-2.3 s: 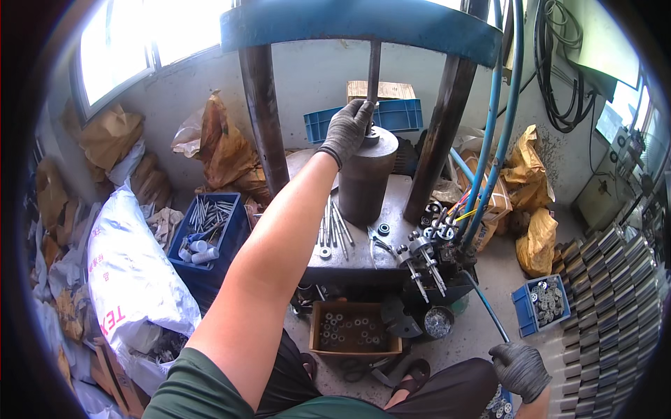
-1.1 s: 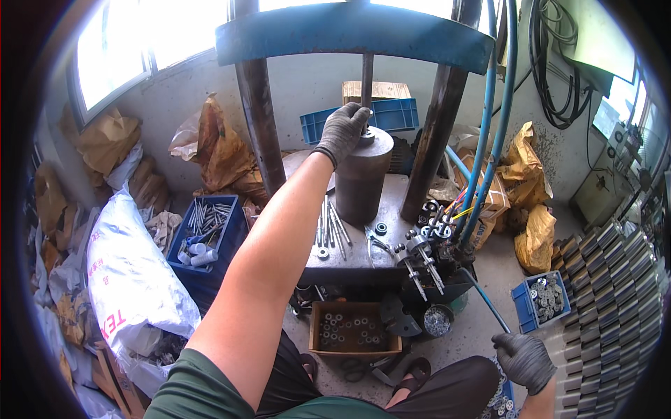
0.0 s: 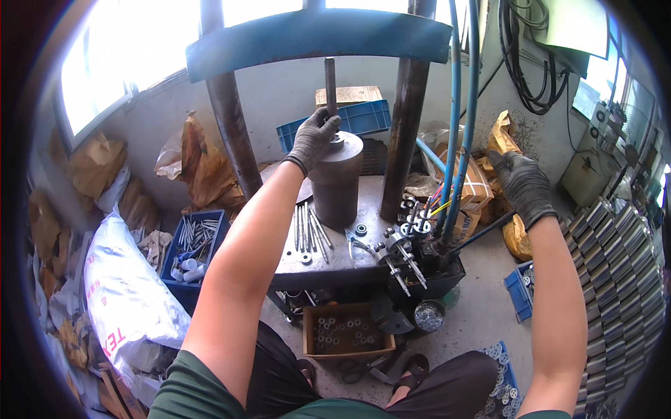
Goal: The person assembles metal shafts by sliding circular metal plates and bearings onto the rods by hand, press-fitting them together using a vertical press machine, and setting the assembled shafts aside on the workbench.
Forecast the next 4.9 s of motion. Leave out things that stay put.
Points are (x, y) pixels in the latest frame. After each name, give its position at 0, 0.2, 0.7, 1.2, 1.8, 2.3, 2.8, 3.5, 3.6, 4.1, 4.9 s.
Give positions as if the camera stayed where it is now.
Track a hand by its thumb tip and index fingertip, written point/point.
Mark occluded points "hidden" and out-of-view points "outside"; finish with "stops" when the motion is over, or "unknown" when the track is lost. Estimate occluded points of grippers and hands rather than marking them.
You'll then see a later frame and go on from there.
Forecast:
blue press lever with ball knob: (484, 230) (482, 232) (487, 239) (473, 279) (488, 285) stops
steel pressing sleeve tube: (330, 85) (328, 90) (330, 227) (337, 250) stops
steel shaft with rotor and bearing: (334, 137) (332, 140) (354, 293) (355, 299) (363, 311) (349, 306) (344, 310) (264, 248) (264, 247) (274, 246) (274, 240)
left hand: (339, 118)/(338, 118) (335, 123)/(334, 120) (347, 263)/(359, 267) (351, 270)/(359, 278) (371, 319)/(375, 302) (355, 311)/(356, 287) (350, 313)/(352, 294) (246, 242)/(251, 243) (245, 244)/(250, 244) (278, 253)/(268, 235) (281, 244)/(264, 228)
right hand: (492, 157)/(507, 167) (487, 155)/(511, 148) (504, 180)/(518, 188) (500, 290)/(508, 295) (390, 310)/(368, 314) (384, 308)/(358, 316) (372, 301)/(347, 305) (344, 319)/(335, 314) (342, 320)/(334, 315) (342, 322)/(330, 322) (353, 327)/(340, 326)

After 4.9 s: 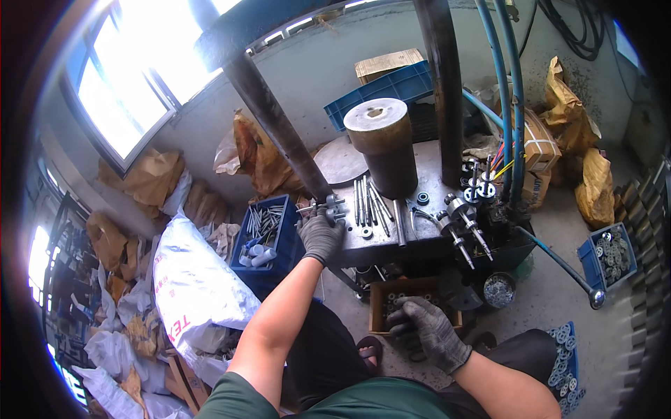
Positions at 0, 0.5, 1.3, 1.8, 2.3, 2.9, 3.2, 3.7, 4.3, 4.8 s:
steel shaft rod: (355, 202) (355, 202) (355, 202) (345, 222) (339, 226) (344, 234) (332, 240) (371, 299) (426, 290) (445, 296)
small ring bearing: (366, 233) (366, 233) (366, 233) (366, 233) (366, 233) (365, 233) hidden hidden hidden (460, 274)
left hand: (341, 220)/(322, 206) (335, 202)/(325, 207) (353, 232)/(356, 217) (357, 250)/(357, 244) (353, 249)/(356, 237) (373, 270)/(365, 254) (360, 270)/(358, 258) (377, 283)/(375, 276) (439, 311)/(453, 298) (442, 326)/(444, 315)
right hand: (409, 304)/(397, 303) (408, 299)/(395, 299) (406, 299)/(396, 302) (424, 301)/(417, 301) (428, 308)/(426, 305) (382, 250)/(373, 235) (380, 248)/(377, 242) (447, 278)/(439, 279) (457, 296)/(451, 291) (469, 281)/(468, 265)

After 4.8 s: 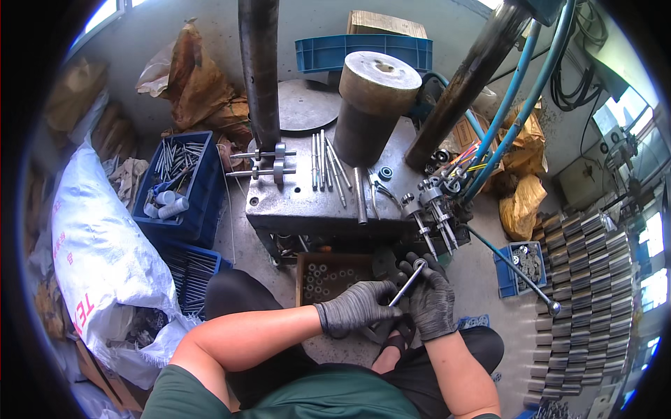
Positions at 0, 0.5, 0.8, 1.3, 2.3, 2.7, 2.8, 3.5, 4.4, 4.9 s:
steel shaft rod: (407, 285) (407, 284) (404, 282) (402, 281) (499, 362) hidden hidden hidden hidden (493, 389)
left hand: (398, 314)/(395, 301) (393, 312)/(394, 298) (391, 309)/(395, 293) (391, 304)/(398, 287) (351, 313)/(357, 303) (343, 325)/(349, 311) (335, 327)/(340, 314) (332, 321)/(333, 310) (350, 324)/(349, 313) (374, 332)/(377, 319)
right hand: (427, 271)/(425, 254) (428, 271)/(430, 252) (429, 266)/(423, 257) (417, 265)/(410, 258) (493, 362)/(492, 358) (468, 369)/(470, 365) (471, 366)/(472, 363) (461, 358)/(465, 357) (472, 372)/(471, 375) (534, 365)/(529, 342)

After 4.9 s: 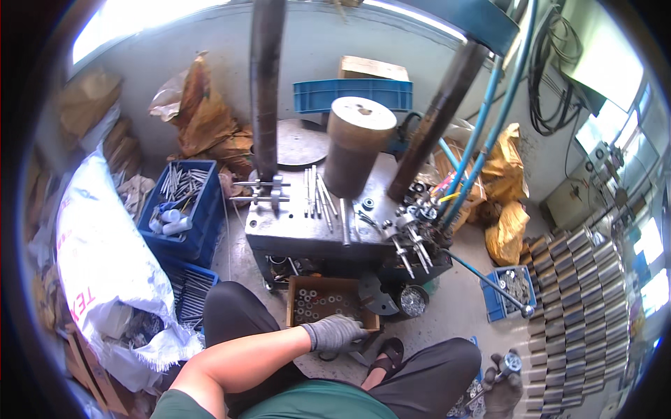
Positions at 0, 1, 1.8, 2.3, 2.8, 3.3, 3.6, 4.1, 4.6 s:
blue press lever with ball knob: (488, 280) (488, 280) (488, 280) (488, 280) (483, 269) (484, 233) (482, 233) (483, 238) (474, 271)
steel pressing sleeve tube: (345, 221) (344, 222) (348, 220) (350, 220) (343, 219) (308, 63) (327, 39) (370, 36) (373, 40)
steel shaft rod: (477, 397) (360, 269) (362, 267) (361, 268) (344, 270) (357, 111) (356, 92) (360, 92) (363, 89)
small ring bearing: hidden (361, 272) (358, 249) (358, 249) (344, 258) hidden hidden hidden (367, 71)
round slotted metal plate stack: (512, 362) (394, 156) (369, 108) stops
left hand: (357, 348)/(360, 337) (371, 297)/(374, 283) (366, 264)/(367, 263) (364, 264)/(364, 255) (347, 271)/(346, 248) (356, 109)/(351, 87) (355, 74)/(352, 64) (366, 78)/(365, 66) (367, 88)/(363, 77)
right hand: (518, 370)/(511, 350) (391, 169)/(405, 143) (365, 111)/(380, 101) (469, 244)/(468, 226) (520, 272)/(521, 266) (511, 187)/(526, 174) (516, 191)/(515, 190) (514, 201)/(520, 188) (495, 302)/(493, 284)

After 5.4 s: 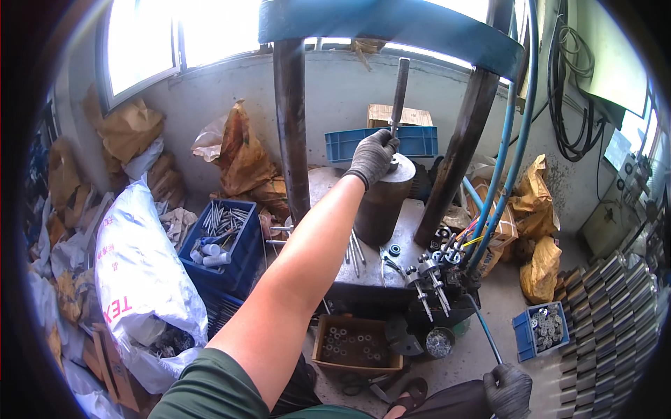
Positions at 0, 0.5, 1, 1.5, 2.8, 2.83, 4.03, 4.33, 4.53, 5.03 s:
blue press lever with ball knob: (486, 330) (488, 336) (487, 331) (493, 319) (489, 334) (489, 335) (491, 329) (491, 328) (490, 330) (509, 284)
steel pressing sleeve tube: (401, 89) (400, 89) (400, 89) (398, 95) (398, 95) (398, 96) (397, 105) stops
small ring bearing: (395, 124) (394, 123) (394, 124) (393, 127) (393, 129) (393, 129) (395, 138) (395, 139) (394, 139) hidden
left hand: (397, 140)/(395, 142) (397, 140)/(395, 141) (397, 139)/(394, 140) (396, 139)/(394, 140) (389, 124)/(394, 138) (389, 124)/(395, 138) (393, 133)/(394, 143) stops
right hand: (491, 375)/(494, 378) (492, 375)/(498, 378) (494, 374)/(498, 378) (516, 342)/(518, 337) (494, 378)/(493, 375) (493, 380)/(493, 377) (499, 370)/(497, 363) (500, 370)/(497, 363) (499, 372)/(496, 366) (549, 238)/(547, 232)

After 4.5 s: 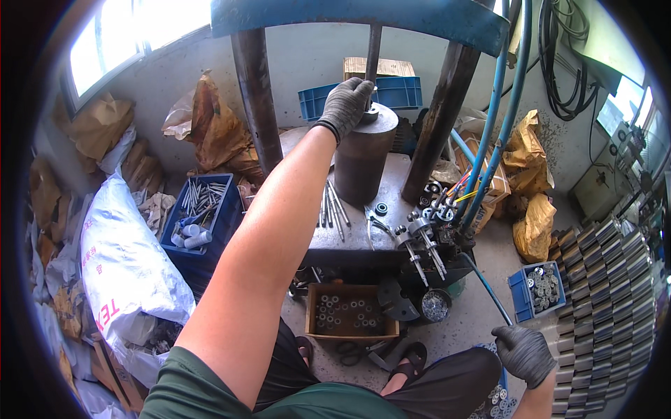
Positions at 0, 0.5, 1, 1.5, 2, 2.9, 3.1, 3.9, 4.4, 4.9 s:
blue press lever with ball knob: (490, 292) (508, 243) (506, 231) (513, 243) (502, 284) stops
steel pressing sleeve tube: (373, 52) (369, 53) (369, 59) (362, 196) (353, 225) stops
steel shaft rod: (369, 100) (365, 100) (363, 100) (369, 263) (369, 274) (370, 280) (371, 284) (358, 273) (290, 227) (275, 225)
small ring bearing: (372, 89) hidden hidden hidden (368, 259) (371, 284) (371, 289) (358, 272) (280, 226) (266, 224)
round slotted metal plate stack: (369, 115) (369, 115) (366, 113) (372, 281) (370, 282) (377, 297) (377, 302) (375, 287) (306, 226) (286, 225)
left hand: (369, 84)/(369, 94) (371, 85)/(372, 84) (369, 95)/(368, 88) (365, 238)/(376, 247) (365, 246)/(369, 254) (372, 292)/(375, 270) (373, 298)/(377, 277) (346, 257)/(350, 259) (261, 217)/(271, 220) (242, 220)/(237, 219)
right hand: (502, 340)/(498, 333) (551, 195)/(550, 188) (530, 158)/(541, 170) (539, 188)/(547, 198) (460, 328)/(463, 312) (398, 291)/(373, 294) (398, 284)/(372, 285) (387, 282)/(369, 280) (386, 284)/(378, 270) (372, 291)/(363, 280)

